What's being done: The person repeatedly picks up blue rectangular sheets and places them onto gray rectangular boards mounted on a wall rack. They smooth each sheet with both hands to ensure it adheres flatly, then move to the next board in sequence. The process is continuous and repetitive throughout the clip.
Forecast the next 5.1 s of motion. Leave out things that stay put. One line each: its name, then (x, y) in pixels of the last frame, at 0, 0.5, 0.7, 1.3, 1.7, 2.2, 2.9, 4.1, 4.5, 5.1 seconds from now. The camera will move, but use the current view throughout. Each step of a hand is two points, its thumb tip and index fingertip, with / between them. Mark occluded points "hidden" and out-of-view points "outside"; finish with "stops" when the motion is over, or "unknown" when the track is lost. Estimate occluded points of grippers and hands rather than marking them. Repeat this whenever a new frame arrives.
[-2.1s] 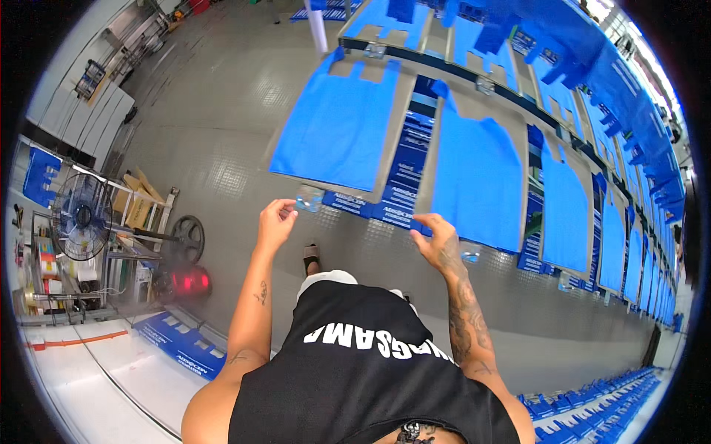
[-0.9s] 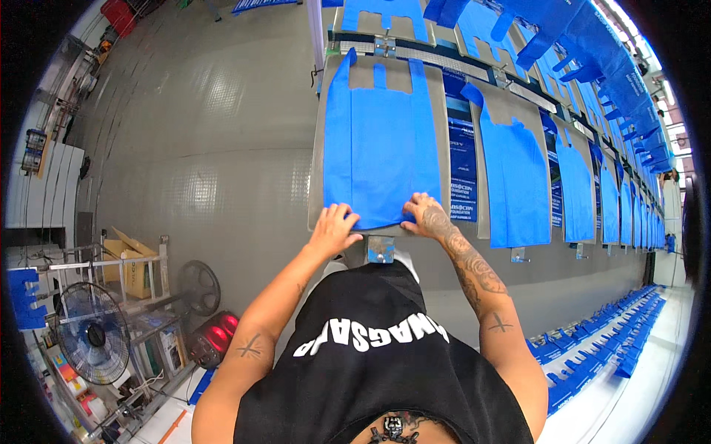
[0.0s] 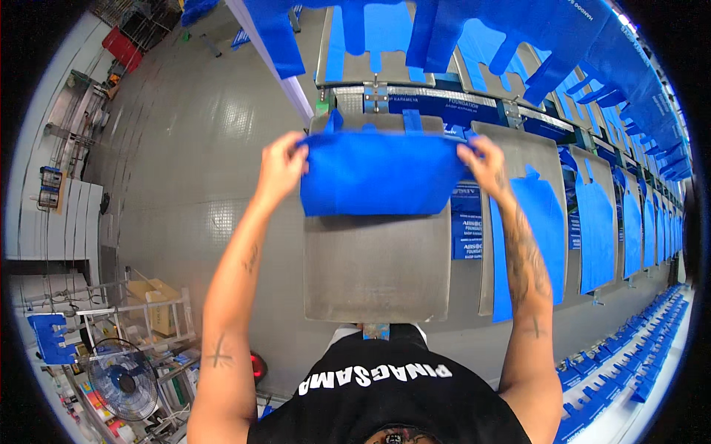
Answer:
blue fabric bag: (380, 172) (363, 48) (385, 133) (375, 209) (374, 228) (373, 243) (375, 241) (375, 238) (382, 229) (382, 229)
left hand: (306, 149)/(307, 142) (216, 59)/(218, 29) (271, 157)/(272, 137) (320, 264)/(317, 263) (320, 282)/(316, 280) (319, 299)/(311, 298) (321, 304)/(312, 295) (356, 215)/(333, 187) (338, 312)/(316, 291) (488, 321)/(501, 314)
right hand: (458, 152)/(464, 146) (516, 79)/(524, 56) (492, 165)/(490, 150) (435, 264)/(437, 259) (436, 284)/(439, 283) (434, 296)/(440, 296) (434, 302)/(443, 296) unknown

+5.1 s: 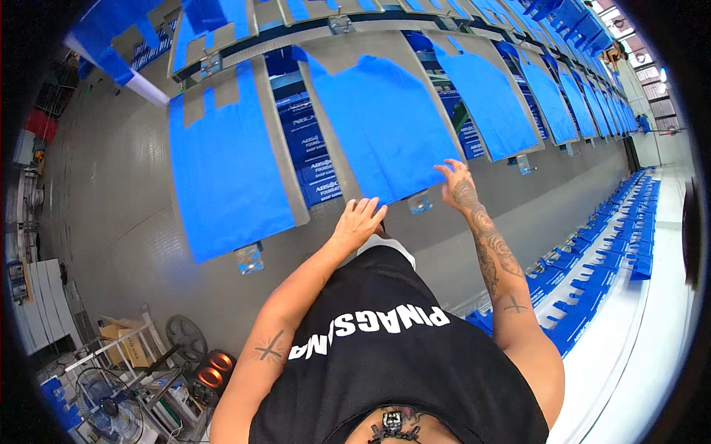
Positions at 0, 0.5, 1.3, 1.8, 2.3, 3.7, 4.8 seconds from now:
blue fabric bag: (383, 124) (377, 107) outside outside (364, 41) (378, 129) (378, 132)
left hand: (373, 221)/(382, 207) (330, 109)/(328, 105) outside outside (318, 78)/(316, 82) (347, 207)/(339, 207) (373, 136)/(347, 114)
right hand: (446, 184)/(438, 166) (450, 109)/(446, 103) outside outside (433, 76)/(426, 68) (448, 172)/(452, 171) (391, 129)/(396, 98)

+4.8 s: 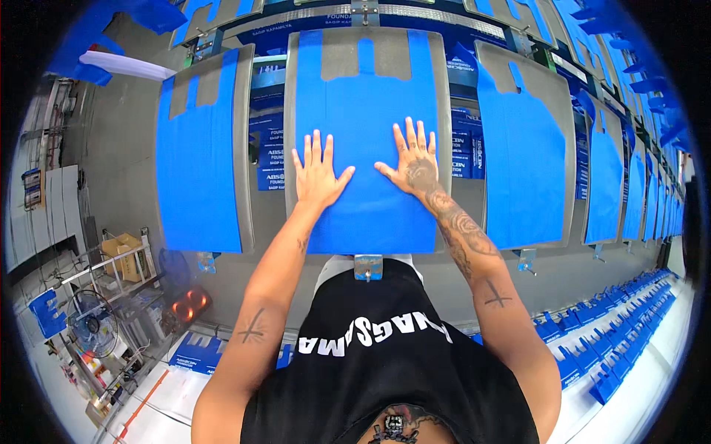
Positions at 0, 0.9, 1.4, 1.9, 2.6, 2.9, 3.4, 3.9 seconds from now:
blue fabric bag: (524, 164) (524, 164) (524, 164) (536, 174) (578, 11) (598, 50) (537, 129) (528, 155)
left hand: (352, 168)/(328, 135) (347, 213)/(325, 185) (435, 265)/(442, 259) (483, 231)/(485, 225) unknown
right hand: (378, 165)/(398, 125) (386, 232)/(392, 191) (520, 240)/(522, 229) (526, 239)/(527, 220) unknown

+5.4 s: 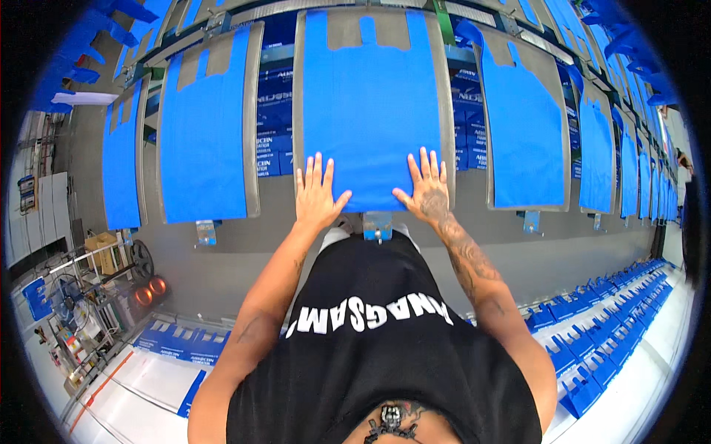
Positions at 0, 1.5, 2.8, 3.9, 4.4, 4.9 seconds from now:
blue fabric bag: (524, 133) (524, 133) (518, 131) outside (517, 75) (510, 116)
left hand: (348, 192)/(329, 160) (335, 220)/(311, 193) (496, 178)/(495, 172) unknown
right hand: (396, 191)/(413, 156) (404, 213)/(418, 176) (531, 202)/(530, 179) (638, 61)/(637, 57) (562, 138)/(559, 131) (548, 180)/(548, 176)

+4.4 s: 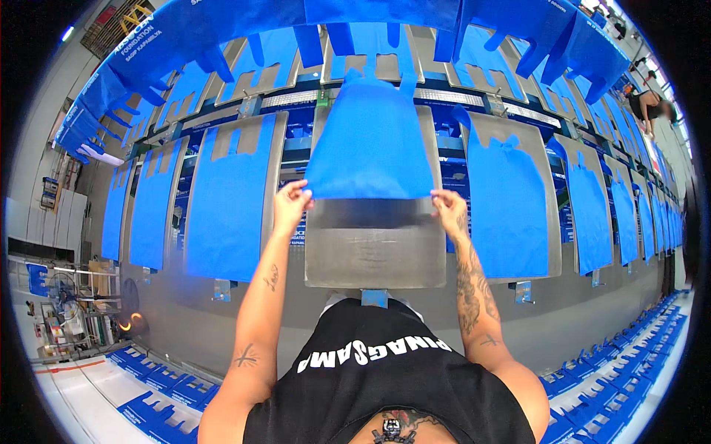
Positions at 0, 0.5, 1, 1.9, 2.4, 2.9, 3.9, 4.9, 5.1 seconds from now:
blue fabric bag: (370, 144) (374, 192) (374, 207) (375, 214) (374, 212) (372, 215) (372, 210) stops
left hand: (309, 191)/(306, 182) (320, 254)/(318, 253) (319, 272)/(315, 270) (325, 276)/(311, 263) (328, 180)/(320, 175) (326, 123)/(326, 121) (353, 265)/(337, 233) (389, 258)/(372, 228) (407, 257)/(391, 227)
right hand: (435, 199)/(432, 191) (430, 254)/(432, 249) (430, 272)/(433, 268) (426, 272)/(439, 262) (428, 187)/(439, 181) (419, 130)/(428, 125) (392, 256)/(410, 224) (432, 278)/(457, 242) (501, 255)/(527, 229)

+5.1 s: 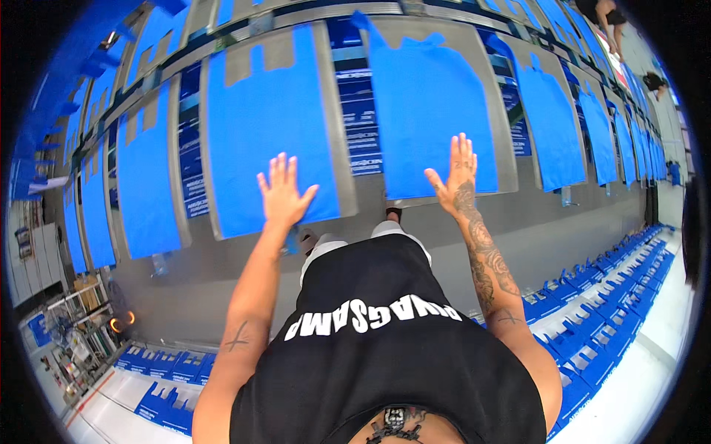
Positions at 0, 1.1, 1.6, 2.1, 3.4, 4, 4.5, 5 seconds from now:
blue fabric bag: (428, 117) (435, 99) (435, 42) outside (426, 107) (429, 120) stops
left hand: (316, 186)/(292, 157) (380, 135)/(382, 129) outside unknown
right hand: (426, 169)/(456, 136) (488, 174)/(494, 155) (521, 44)/(516, 42) outside (491, 168)/(490, 165) (493, 183)/(496, 182) (488, 177)/(495, 165) (463, 158)/(474, 125)

